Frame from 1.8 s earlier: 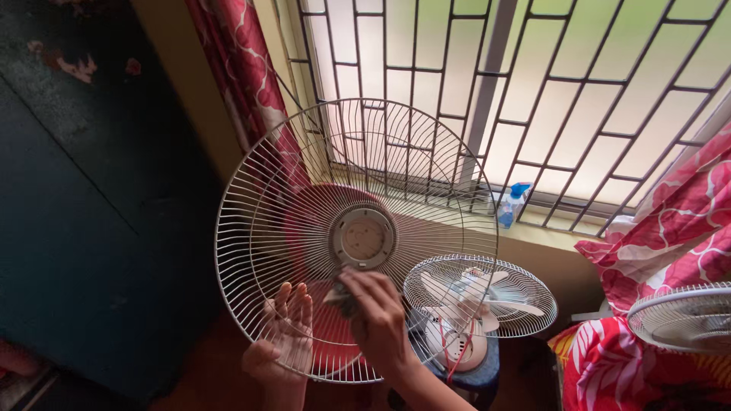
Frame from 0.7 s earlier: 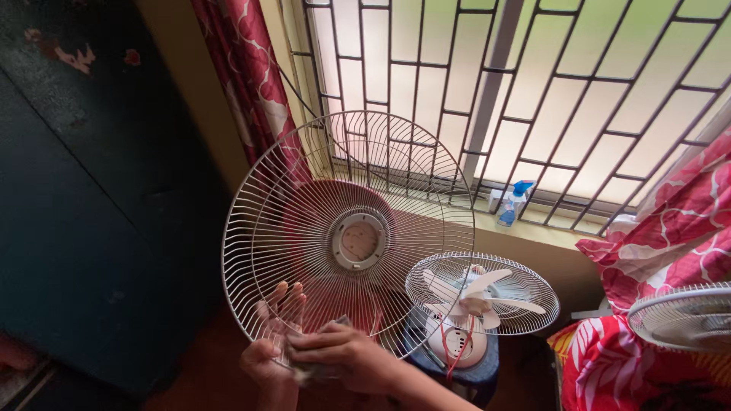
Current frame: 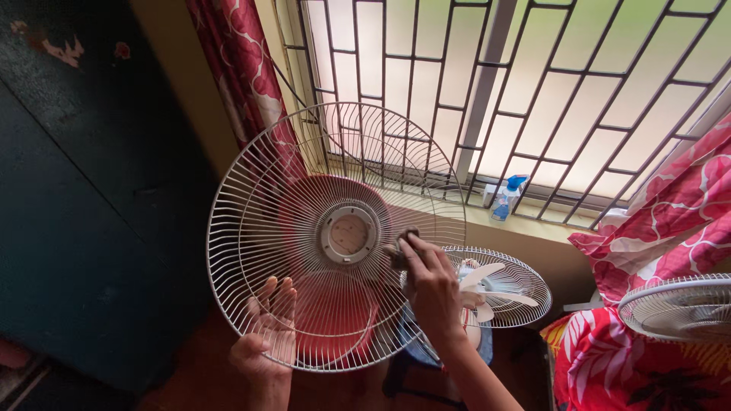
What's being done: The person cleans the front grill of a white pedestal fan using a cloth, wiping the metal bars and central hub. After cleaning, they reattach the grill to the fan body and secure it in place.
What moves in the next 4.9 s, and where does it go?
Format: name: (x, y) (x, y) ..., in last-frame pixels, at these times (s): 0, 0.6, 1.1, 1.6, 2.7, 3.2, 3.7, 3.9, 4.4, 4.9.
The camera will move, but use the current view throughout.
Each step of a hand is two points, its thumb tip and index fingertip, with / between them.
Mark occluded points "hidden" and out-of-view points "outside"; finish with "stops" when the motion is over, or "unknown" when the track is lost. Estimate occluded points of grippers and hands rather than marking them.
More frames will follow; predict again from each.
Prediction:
round wire front fan grill: (339, 235) (384, 258) (363, 257) (353, 237) (340, 268) (352, 252) (357, 260) stops
grey patterned cleaning cloth: (401, 252) (441, 190) (440, 224) (365, 341) (452, 263) (396, 263) (389, 276) (388, 274) (400, 282) (404, 281)
left hand: (266, 340)/(270, 293) (287, 351)/(290, 304) (283, 344)/(288, 290) (289, 322)/(285, 273) (229, 307)/(250, 330) (225, 310)/(251, 338) (233, 310)/(258, 338) (236, 310)/(262, 339) stops
right hand: (405, 269)/(396, 254) (413, 205)/(405, 191) (433, 226)/(433, 210) (352, 352)/(351, 329) (454, 266)/(460, 259) (379, 277)/(379, 260) (389, 268)/(391, 258) (380, 280)/(381, 272) (394, 288)/(389, 277) (397, 291)/(397, 278)

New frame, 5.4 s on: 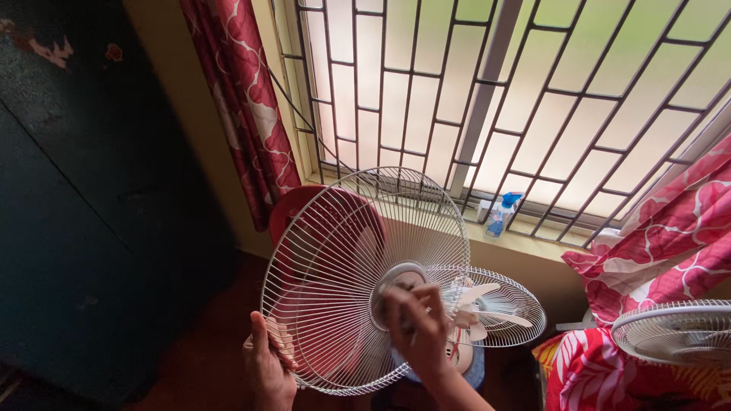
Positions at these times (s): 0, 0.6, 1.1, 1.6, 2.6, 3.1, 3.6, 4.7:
round wire front fan grill: (368, 281) (368, 280) (363, 283) (351, 269) (367, 277) (361, 278) (361, 282) (334, 272)
grey patterned cleaning cloth: (400, 304) (384, 329) (426, 309) (373, 324) (406, 285) (406, 281) (401, 283) (375, 317)
left hand: (252, 317)/(270, 349) (251, 315)/(271, 348) (250, 312)/(269, 345) (235, 316)/(260, 345) (250, 321)/(272, 352) (253, 318)/(273, 349) (257, 317)/(276, 348) (219, 327)/(248, 351)
right hand: (390, 301)/(390, 290) (372, 329)/(378, 321) (426, 292)/(428, 288) (364, 326)/(370, 318) (393, 297)/(400, 280) (398, 297)/(395, 281) (396, 299)/(397, 284) (365, 333)/(363, 318)

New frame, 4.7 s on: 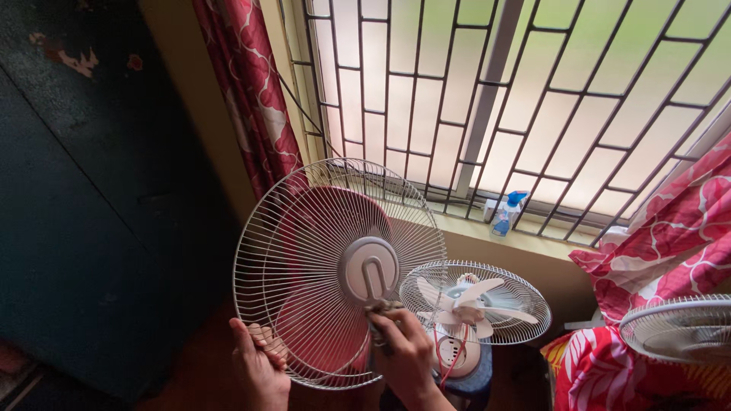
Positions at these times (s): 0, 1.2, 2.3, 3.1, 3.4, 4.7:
round wire front fan grill: (343, 273) (366, 281) (343, 252) (358, 266) (373, 286) (359, 294)
grey patterned cleaning cloth: (383, 317) (448, 220) (320, 368) (484, 306) (485, 337) (427, 291)
left hand: (231, 324)/(259, 348) (253, 321)/(274, 352) (233, 309)/(260, 333) (234, 317)/(253, 349) (267, 314)/(271, 335) (266, 329)/(278, 319)
right hand: (373, 332)/(371, 318) (432, 234)/(429, 209) (355, 363)/(345, 347) (476, 305)/(471, 294) (478, 328)/(467, 327) (417, 301)/(423, 279)

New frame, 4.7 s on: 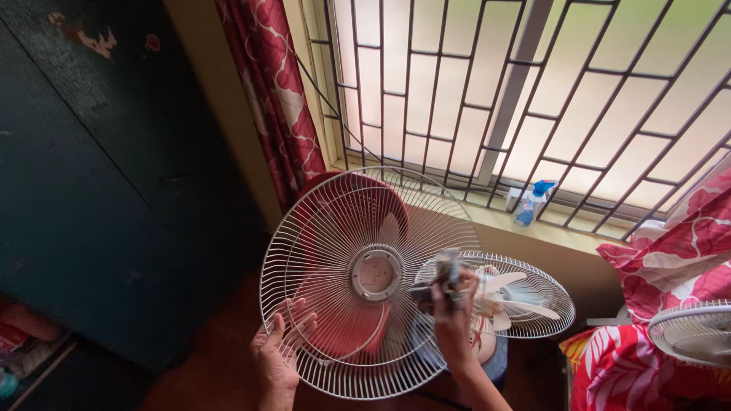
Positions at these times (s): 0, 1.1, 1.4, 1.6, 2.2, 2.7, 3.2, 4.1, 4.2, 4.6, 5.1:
round wire front fan grill: (371, 281) (381, 282) (387, 285) (394, 291) (403, 296) (403, 292) (398, 299) (383, 298) (379, 296) (380, 300) (415, 305)
grey patterned cleaning cloth: (441, 281) (400, 290) (386, 297) (390, 295) (400, 306) (438, 299) (405, 300) (479, 303) (489, 313) (467, 331) (459, 312)
left hand: (278, 313)/(290, 303) (295, 347)/(296, 303) (303, 349)/(303, 303) (306, 353)/(308, 304) (319, 354)/(300, 314) (318, 351)/(319, 302) (318, 360)/(313, 315) (302, 365)/(301, 321) (301, 365)/(300, 319) (297, 369)/(295, 323) (303, 407)/(291, 360)
right hand: (430, 291)/(437, 268) (392, 305)/(391, 274) (384, 308)/(394, 274) (387, 300)/(396, 273) (412, 314)/(414, 316) (429, 290)/(434, 280) (401, 308)/(413, 287) (491, 289)/(471, 287) (499, 300)/(481, 297) (477, 311)/(467, 306) (448, 310)/(448, 299)

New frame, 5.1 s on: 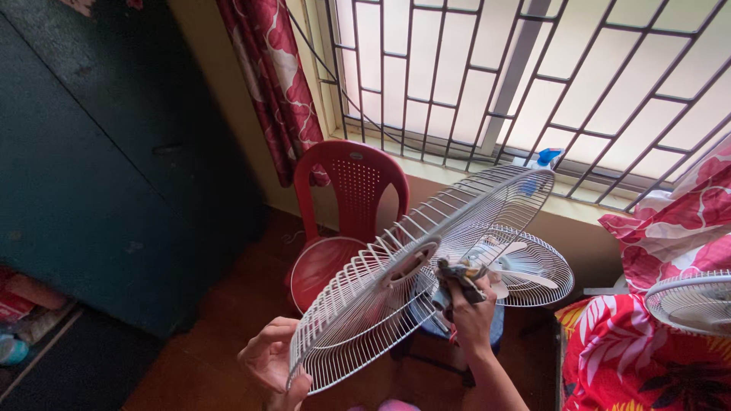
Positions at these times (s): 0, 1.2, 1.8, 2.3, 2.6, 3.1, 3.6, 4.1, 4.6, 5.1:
round wire front fan grill: (416, 274) (393, 268) (393, 263) (406, 268) (397, 269) (380, 227) (397, 238) (406, 249) (404, 248) (327, 239)
grey patterned cleaning cloth: (459, 282) (410, 274) (478, 266) (408, 253) (382, 277) (347, 286) (318, 291) (375, 193) (324, 216) (366, 309)
left hand: (304, 369)/(292, 325) (303, 344)/(291, 295) (309, 329)/(296, 291) (308, 332)/(300, 286) (305, 324)/(296, 284) (294, 307)/(290, 263) (305, 310)/(304, 276) (317, 313)/(311, 272) (311, 300)/(309, 261) (269, 311)/(257, 276)
right hand: (449, 279)/(449, 269) (409, 281)/(401, 267) (475, 262)/(477, 250) (410, 268)/(405, 238) (380, 301)/(371, 281) (353, 287)/(351, 269) (316, 290)/(315, 277) (360, 206)/(363, 195) (334, 214)/(334, 209) (378, 321)/(372, 299)

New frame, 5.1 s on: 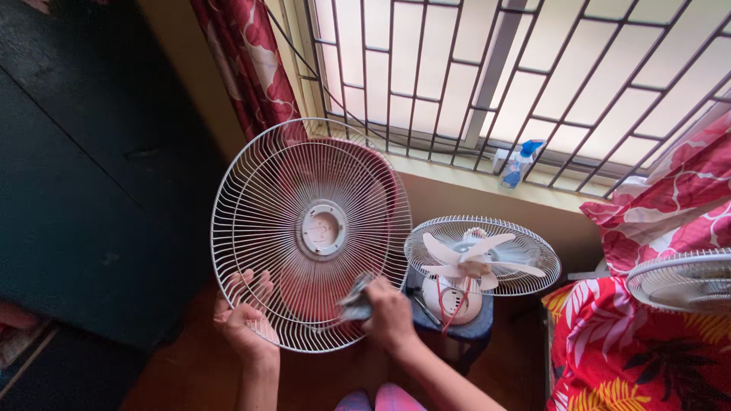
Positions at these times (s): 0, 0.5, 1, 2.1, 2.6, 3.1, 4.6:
round wire front fan grill: (313, 233) (213, 266) (209, 333) hidden hidden (155, 366) (362, 312)
grey patterned cleaning cloth: (358, 299) (399, 296) (389, 315) (333, 279) (333, 279) (333, 279) hidden
white plastic grill retaining ring: (329, 279) (329, 279) (329, 279) (322, 265) (336, 247) (338, 240) (357, 329)
left hand: (256, 312)/(241, 276) (162, 339)/(151, 327) (162, 387)/(148, 380) unknown
right hand: (370, 313)/(364, 291) (409, 303)/(403, 284) (399, 317)/(400, 311) (350, 336)/(355, 327) (349, 279)/(341, 276) (332, 254)/(340, 256) (366, 337)/(393, 323)

